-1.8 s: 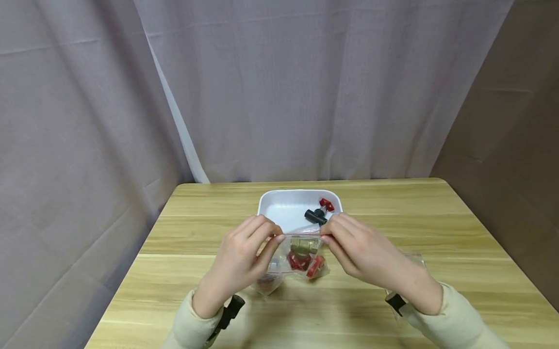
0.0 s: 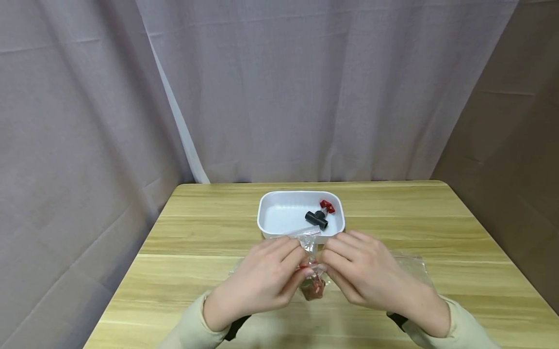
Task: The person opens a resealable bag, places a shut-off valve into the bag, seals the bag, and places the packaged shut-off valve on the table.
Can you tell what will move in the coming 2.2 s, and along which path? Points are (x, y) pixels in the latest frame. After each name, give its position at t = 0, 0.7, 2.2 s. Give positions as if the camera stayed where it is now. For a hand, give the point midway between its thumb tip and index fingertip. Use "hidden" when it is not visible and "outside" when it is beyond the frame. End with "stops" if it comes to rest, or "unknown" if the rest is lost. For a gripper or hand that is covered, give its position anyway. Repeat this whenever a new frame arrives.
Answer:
small resealable bag with brass valve: (313, 282) (310, 286) (321, 258)
left hand: (317, 266) (308, 271) (311, 250)
right hand: (329, 264) (331, 266) (349, 240)

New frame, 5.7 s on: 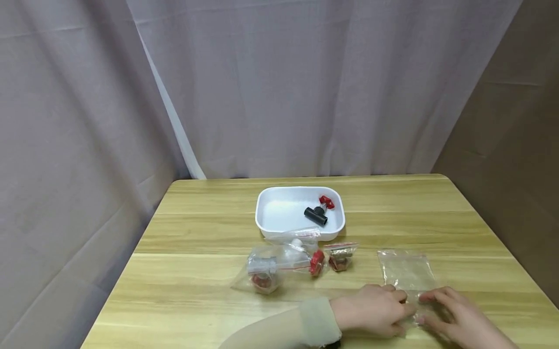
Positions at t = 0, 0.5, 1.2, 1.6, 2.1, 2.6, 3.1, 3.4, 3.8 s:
large empty clear resealable bag: (410, 283) (413, 287) (414, 286) (418, 289) (413, 286) (406, 306) (410, 295) (429, 243) (410, 229)
left hand: (417, 322) (412, 322) (401, 308) (401, 280) (406, 262) (403, 272) (408, 263) (424, 238) (408, 217)
right hand: (426, 308) (426, 319) (431, 309) (439, 281) (421, 259) (417, 277) (423, 265) (439, 245) (424, 233)

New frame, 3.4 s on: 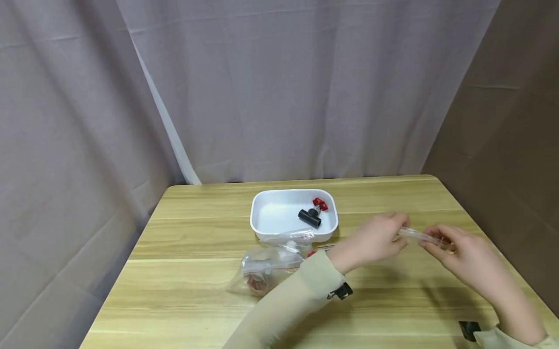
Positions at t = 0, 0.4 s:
large empty clear resealable bag: (418, 240) (397, 226)
left hand: (413, 236) (397, 215)
right hand: (427, 242) (412, 230)

